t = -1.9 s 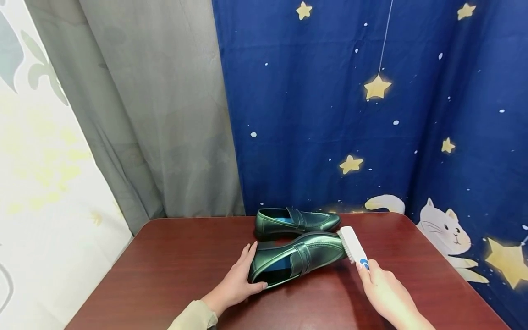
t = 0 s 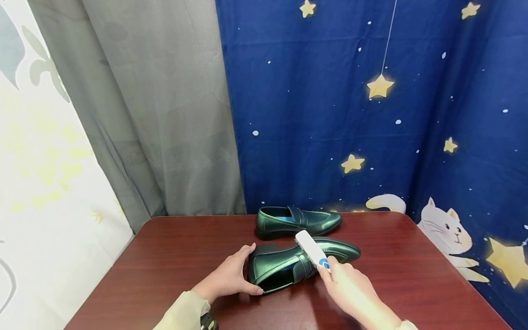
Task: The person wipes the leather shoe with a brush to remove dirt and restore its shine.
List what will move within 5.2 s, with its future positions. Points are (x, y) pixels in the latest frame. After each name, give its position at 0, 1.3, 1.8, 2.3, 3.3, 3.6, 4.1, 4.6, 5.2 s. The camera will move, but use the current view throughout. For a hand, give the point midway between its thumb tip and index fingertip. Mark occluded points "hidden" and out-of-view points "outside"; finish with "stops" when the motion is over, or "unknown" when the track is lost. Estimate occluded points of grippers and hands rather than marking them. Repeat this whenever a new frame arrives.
white shoe brush: (315, 254) (287, 262) (271, 268) (262, 272) (280, 265) (288, 260) (294, 256) (305, 252) (330, 250)
right hand: (318, 270) (291, 281) (275, 287) (268, 290) (284, 282) (293, 279) (299, 275) (311, 270) (335, 269)

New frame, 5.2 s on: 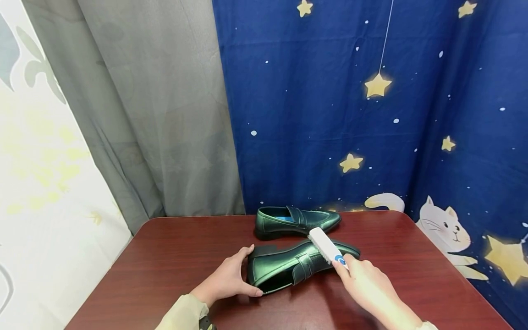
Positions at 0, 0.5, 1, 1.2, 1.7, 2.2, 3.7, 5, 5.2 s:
white shoe brush: (329, 249) (342, 251) (356, 254) (361, 255) (363, 255) (365, 257) (347, 251) (306, 251) (302, 252)
right hand: (334, 268) (348, 272) (359, 273) (365, 276) (367, 277) (369, 279) (351, 271) (310, 269) (307, 270)

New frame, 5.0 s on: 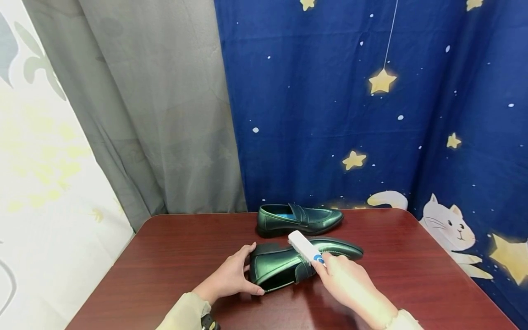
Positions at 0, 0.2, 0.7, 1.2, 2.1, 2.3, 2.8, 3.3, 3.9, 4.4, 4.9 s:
white shoe brush: (309, 250) (305, 251) (291, 257) (276, 263) (262, 270) (262, 270) (272, 263) (285, 257) (294, 254) (298, 252) (312, 251)
right hand: (313, 268) (310, 269) (296, 275) (281, 281) (268, 287) (268, 287) (278, 281) (290, 276) (299, 272) (304, 271) (318, 269)

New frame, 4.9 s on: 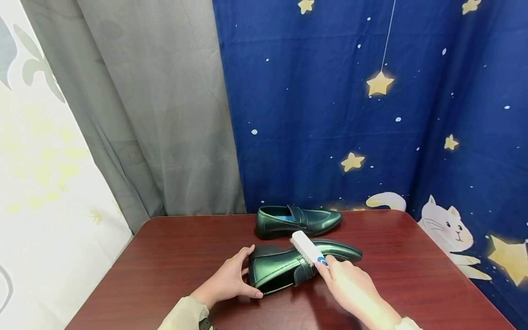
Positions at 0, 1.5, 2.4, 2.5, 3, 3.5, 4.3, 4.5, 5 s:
white shoe brush: (311, 252) (360, 257) (356, 253) (354, 252) (344, 251) (323, 250) (300, 254) (294, 257) (280, 259)
right hand: (317, 270) (364, 279) (360, 275) (358, 274) (349, 272) (328, 268) (306, 273) (300, 275) (286, 276)

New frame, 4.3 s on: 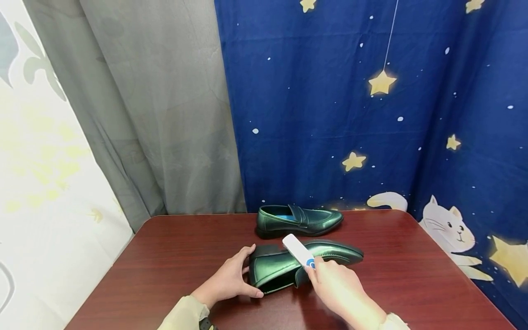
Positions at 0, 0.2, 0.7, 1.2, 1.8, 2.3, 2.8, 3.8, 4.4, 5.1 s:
white shoe brush: (301, 254) (295, 257) (281, 259) (270, 263) (269, 264) (285, 259) (304, 252) (353, 252) (359, 254) (364, 255)
right hand: (307, 273) (301, 275) (286, 276) (276, 281) (276, 282) (292, 276) (311, 269) (358, 273) (364, 275) (368, 277)

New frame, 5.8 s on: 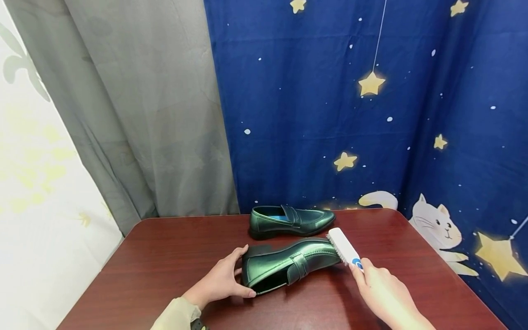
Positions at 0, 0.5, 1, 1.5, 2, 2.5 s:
dark green leather loafer: (293, 262) (293, 257) (296, 250) (296, 246) stops
white shoe brush: (346, 250) (352, 248) (363, 247) (370, 249) (372, 254) (370, 262)
left hand: (247, 268) (246, 262) (248, 249) (249, 241) (251, 238) (252, 231)
right hand: (351, 271) (356, 268) (367, 264) (375, 267) (377, 272) (376, 280)

